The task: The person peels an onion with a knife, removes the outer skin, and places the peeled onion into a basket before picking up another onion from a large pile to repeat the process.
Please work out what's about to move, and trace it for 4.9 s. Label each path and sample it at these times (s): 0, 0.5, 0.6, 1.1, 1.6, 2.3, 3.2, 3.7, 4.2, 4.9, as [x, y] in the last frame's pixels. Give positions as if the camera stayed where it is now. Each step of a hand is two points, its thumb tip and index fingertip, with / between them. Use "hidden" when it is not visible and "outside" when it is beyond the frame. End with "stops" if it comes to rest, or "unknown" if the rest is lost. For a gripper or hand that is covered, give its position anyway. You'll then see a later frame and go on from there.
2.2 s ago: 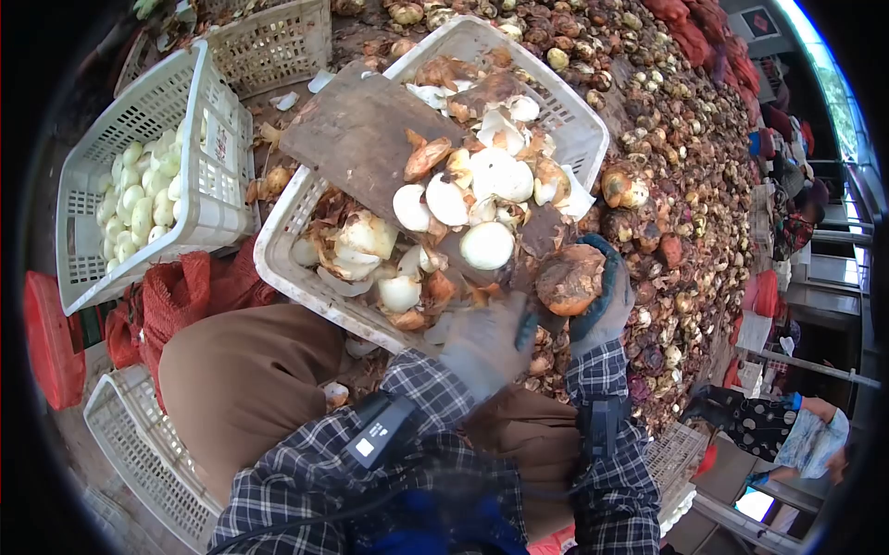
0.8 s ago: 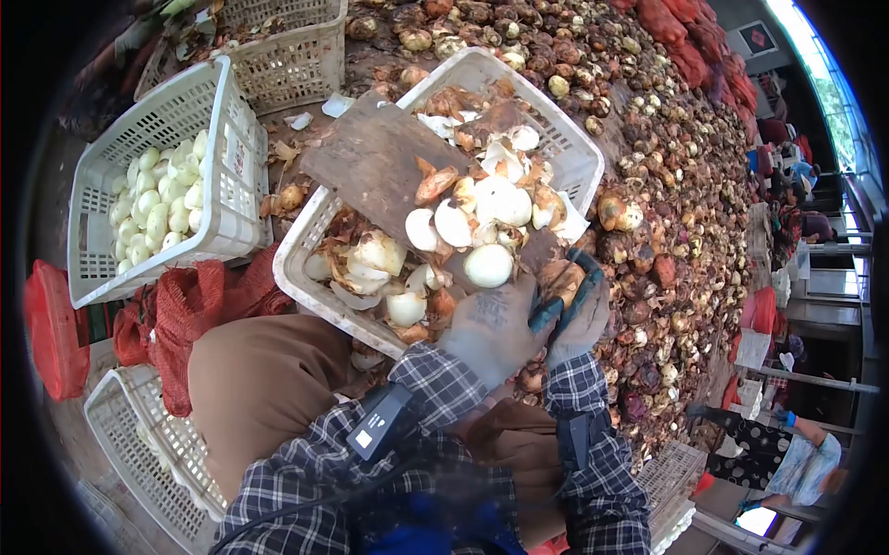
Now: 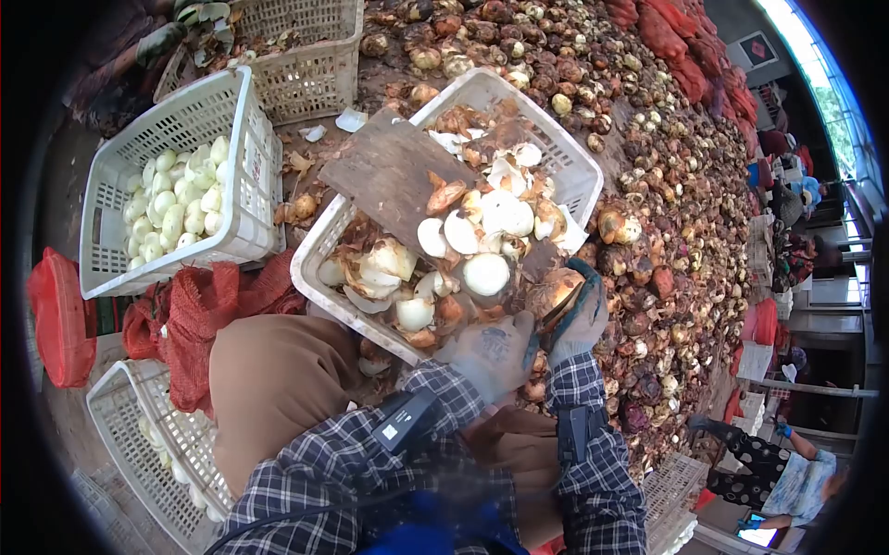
large onion: [554, 294] [554, 294] [554, 296] [555, 293] [558, 290] [551, 288] [548, 307] [590, 327] [596, 343] [670, 381]
wooden-handled knife: [551, 314] [547, 313] [547, 314] [540, 312] hidden hidden [526, 267] [595, 268] [548, 241] [574, 378]
left hand: [534, 348]/[521, 328] [528, 347]/[513, 328] [531, 345]/[516, 327] [521, 341]/[514, 320] [522, 336]/[516, 315] [518, 328]/[506, 310] [516, 291]/[509, 283] [575, 297]/[566, 302] [539, 275]/[534, 272] [556, 409]/[585, 366]
right hand: [595, 282]/[579, 264] [594, 279]/[578, 265] [592, 282]/[578, 268] [586, 280]/[576, 267] [592, 264]/[578, 258] [580, 259]/[577, 252] [544, 326]/[555, 298] [601, 324]/[588, 299] [610, 347]/[614, 312] [669, 428]/[687, 324]

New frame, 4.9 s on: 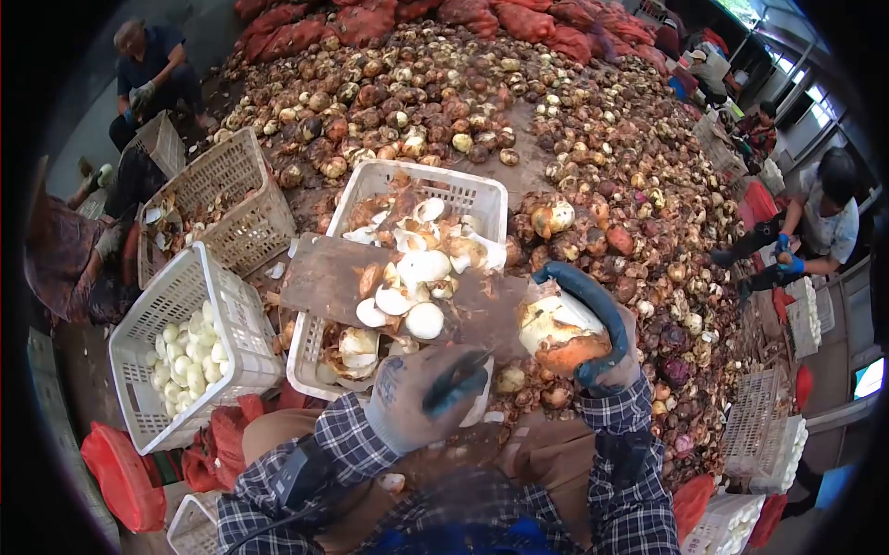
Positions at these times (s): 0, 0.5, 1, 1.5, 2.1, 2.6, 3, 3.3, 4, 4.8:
large onion: [563, 330] [519, 338] [540, 329] [533, 330] [573, 307] [547, 312] [541, 310] [540, 308] [514, 327] [464, 352]
wooden-handled knife: [469, 368] [467, 333] [441, 317] [484, 357] [474, 379] [495, 347] [488, 341] [483, 334] [453, 321] [440, 380]
left hand: [465, 399]/[476, 354] [484, 364]/[470, 330] [458, 359]/[461, 335] [480, 396]/[479, 363] [486, 402]/[485, 368] [464, 380]/[457, 330] [459, 372]/[453, 317] [449, 372]/[441, 314] [448, 349]/[446, 300] [427, 311]/[448, 306]
right hand: [574, 374]/[566, 272] [499, 390]/[511, 294] [544, 377]/[550, 266] [545, 375]/[541, 269] [618, 331]/[584, 283] [588, 329]/[558, 284] [590, 315]/[547, 275] [587, 312]/[548, 276] [484, 376]/[538, 272] [450, 398]/[481, 287]

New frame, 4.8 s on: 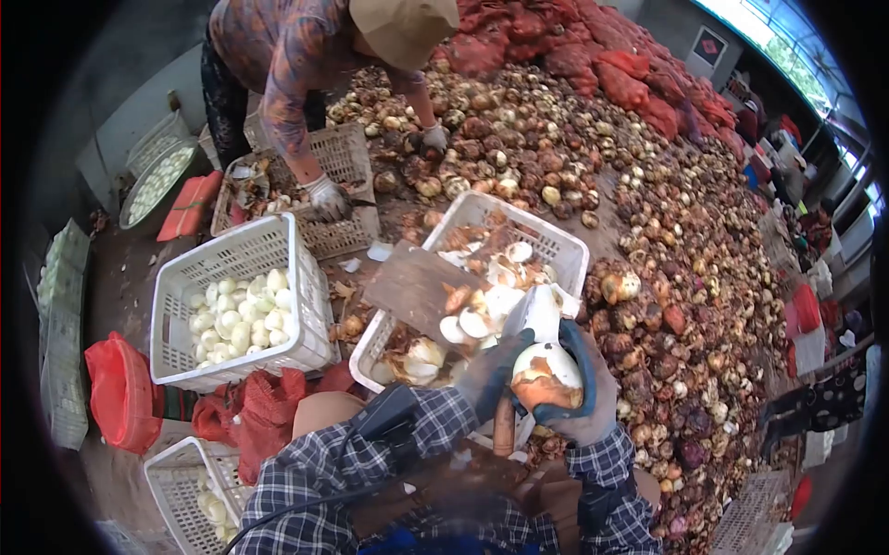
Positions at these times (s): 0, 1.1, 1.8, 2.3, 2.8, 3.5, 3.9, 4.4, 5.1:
large onion: [547, 379] [603, 359] [578, 369] [578, 369] [568, 373] [566, 390] [548, 359] [577, 360] [601, 352]
wooden-handled knife: [506, 402] [557, 356] [515, 357] [520, 371] [558, 343] [500, 336] [480, 302] [505, 325] [546, 360]
left hand: [513, 340]/[530, 340] [528, 387]/[541, 337] [511, 378]/[505, 365] [516, 387]/[508, 364] [549, 384]/[557, 322] [529, 345]/[529, 333] [517, 336]/[519, 323] [520, 334]/[512, 302] [519, 385]/[546, 327]
right hand: [528, 413]/[572, 329] [620, 373]/[603, 334] [562, 395]/[587, 334] [567, 398]/[583, 340] [581, 394]/[572, 350] [588, 425]/[575, 329] [536, 386]/[576, 329] [601, 375]/[581, 332] [618, 368]/[612, 330]

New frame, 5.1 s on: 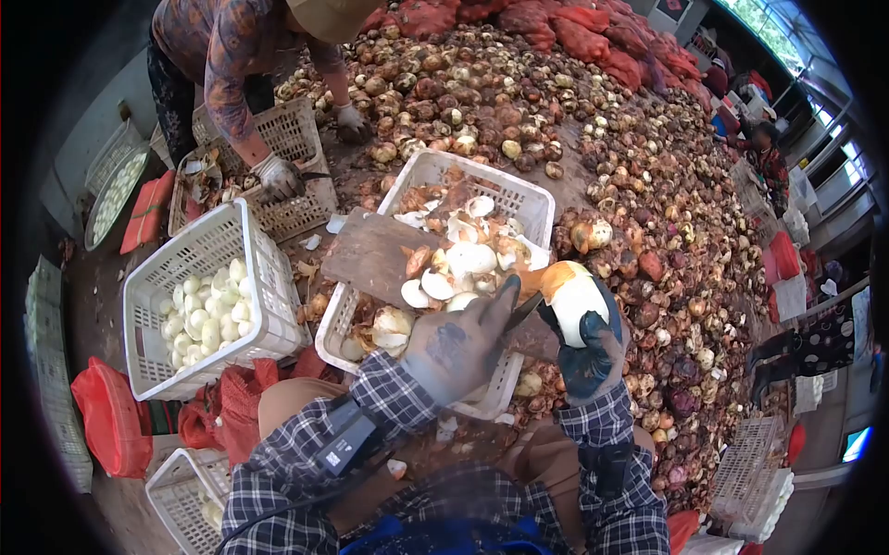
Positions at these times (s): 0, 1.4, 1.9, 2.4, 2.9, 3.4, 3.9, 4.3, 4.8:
large onion: [576, 302] [546, 320] [557, 320] [546, 330] [553, 318] [549, 315] [530, 325] [535, 329] [579, 306]
wooden-handled knife: [517, 316] [505, 316] [487, 317] [501, 293] [514, 308] [510, 316] [431, 263] [461, 256] [524, 328]
left hand: [490, 346]/[512, 279] [485, 340]/[496, 297] [477, 343]/[480, 309] [514, 323]/[514, 298] [524, 341]/[514, 285] [512, 338]/[511, 276] [463, 287]/[471, 282] [478, 281]/[473, 275] [492, 359]/[506, 294]
right hand: [598, 319]/[587, 278] [529, 356]/[562, 279] [542, 349]/[574, 278] [552, 351]/[554, 290] [572, 333]/[561, 281] [572, 325]/[555, 283] [551, 348]/[541, 273] [572, 337]/[530, 282] [620, 324]/[584, 280]

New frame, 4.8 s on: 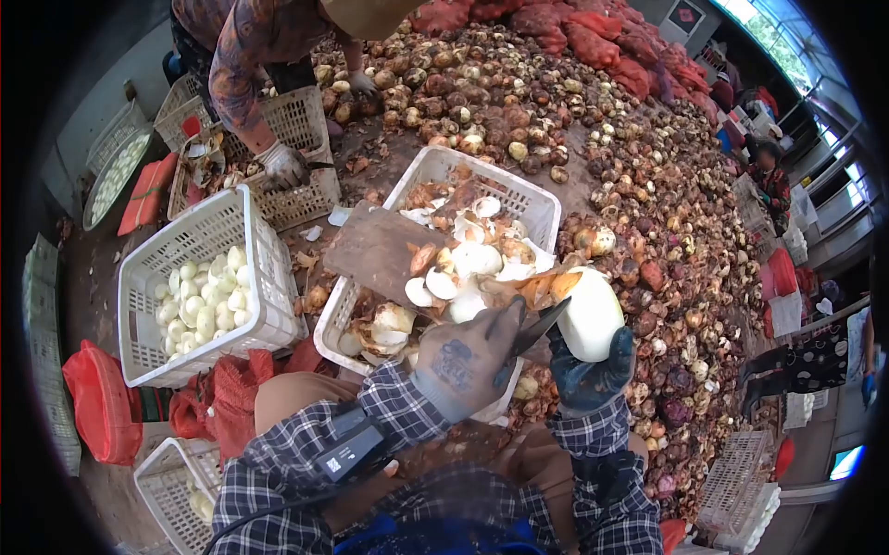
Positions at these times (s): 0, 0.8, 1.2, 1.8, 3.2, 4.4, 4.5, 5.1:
large onion: [588, 314] [566, 327] [566, 326] [559, 318] [555, 332] [568, 327] [567, 330] [546, 325]
wooden-handled knife: [532, 333] [490, 296] [502, 317] [489, 287] [491, 295] [509, 325] stops
left hand: [498, 363]/[517, 298] [500, 331]/[505, 302] [479, 335]/[504, 287] [500, 326]/[498, 299] [494, 314]/[490, 296] [507, 345]/[508, 313] [511, 342]/[509, 323] [515, 344]/[516, 286]
right hand: [628, 334]/[592, 288] [619, 334]/[559, 282] [596, 340]/[574, 280] [608, 329]/[559, 280] [591, 351]/[569, 277] [592, 346]/[584, 278] [592, 351]/[579, 279] [521, 357]/[561, 291]

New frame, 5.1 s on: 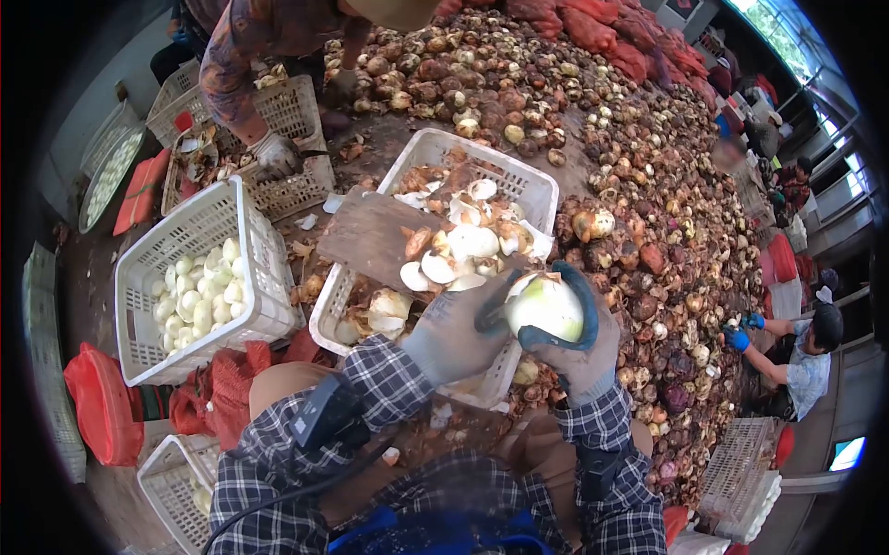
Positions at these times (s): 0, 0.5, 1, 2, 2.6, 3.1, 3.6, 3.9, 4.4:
large onion: [545, 308] [534, 318] [497, 303] [535, 301] [634, 359] [731, 459] hidden hidden hidden
wooden-handled knife: [503, 302] [484, 292] [463, 277] [493, 267] [529, 303] [480, 336] [476, 341] [480, 293] [471, 288]
left hand: [513, 328]/[512, 267] [506, 313]/[498, 308] [470, 295]/[467, 287] [512, 290]/[513, 278] [537, 317]/[552, 286] [525, 293]/[526, 285] [522, 307]/[522, 302] [515, 279]/[512, 272] [487, 287]/[492, 276]
right hand: [520, 342]/[560, 273] [496, 356]/[545, 275] [481, 324]/[513, 285] [542, 307]/[535, 265] [666, 425]/[640, 260] [755, 479]/[746, 441] outside [681, 473]/[681, 466] [586, 383]/[613, 382]

